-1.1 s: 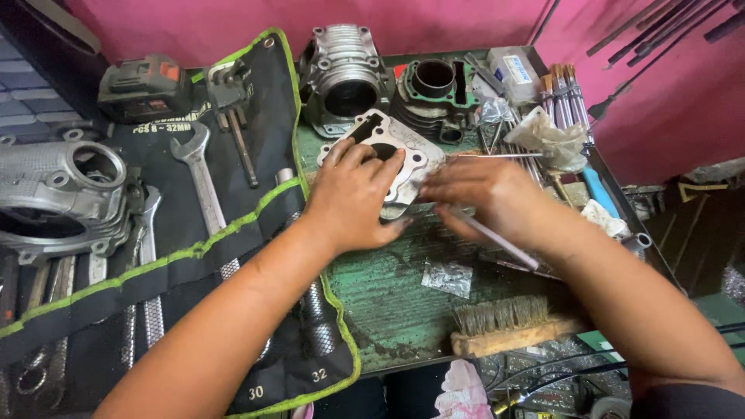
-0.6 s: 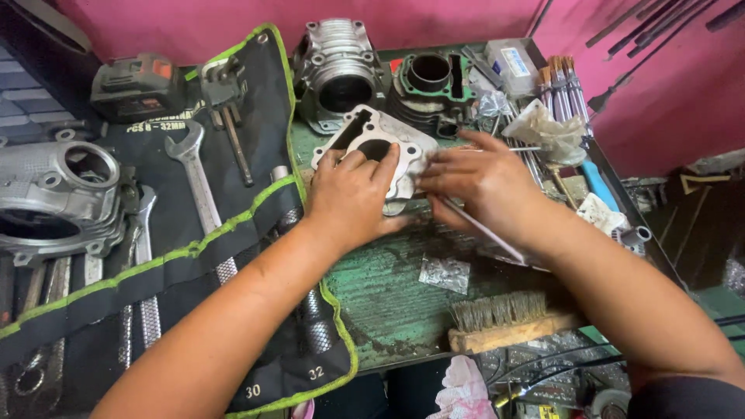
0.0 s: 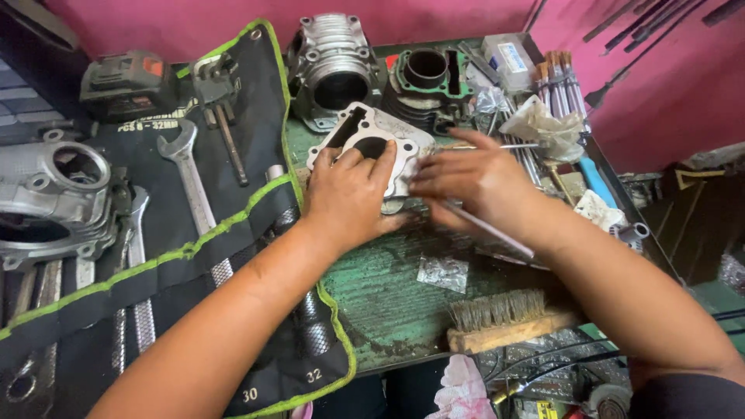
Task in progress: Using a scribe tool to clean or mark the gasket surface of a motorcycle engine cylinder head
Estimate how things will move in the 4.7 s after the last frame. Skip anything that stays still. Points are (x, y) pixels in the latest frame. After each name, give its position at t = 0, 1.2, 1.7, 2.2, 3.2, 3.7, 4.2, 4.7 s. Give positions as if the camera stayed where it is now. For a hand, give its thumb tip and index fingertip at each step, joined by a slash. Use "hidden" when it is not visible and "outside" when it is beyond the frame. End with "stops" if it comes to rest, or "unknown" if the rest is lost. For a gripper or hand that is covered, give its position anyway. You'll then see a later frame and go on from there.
thin mauve-handled scribe tool: (480, 225) (486, 199) (486, 177) (483, 181) (485, 180) (482, 194) (486, 180) (485, 175)
right hand: (423, 205)/(416, 202) (421, 194)/(412, 192) (424, 173)/(422, 179) (426, 175)/(433, 205) (426, 177)/(431, 209) (422, 190)/(432, 220) (426, 181)/(430, 212) (436, 184)/(428, 197)

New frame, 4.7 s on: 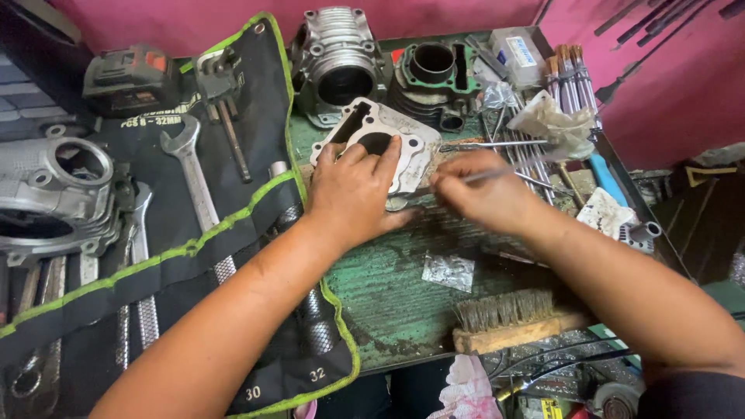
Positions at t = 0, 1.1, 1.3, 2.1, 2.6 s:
thin mauve-handled scribe tool: (491, 172) (512, 150) (508, 159) (490, 175) (495, 163)
right hand: (441, 181)/(433, 194) (456, 148)/(470, 169) (450, 150)/(464, 175) (434, 164)/(451, 181) (448, 140)/(472, 165)

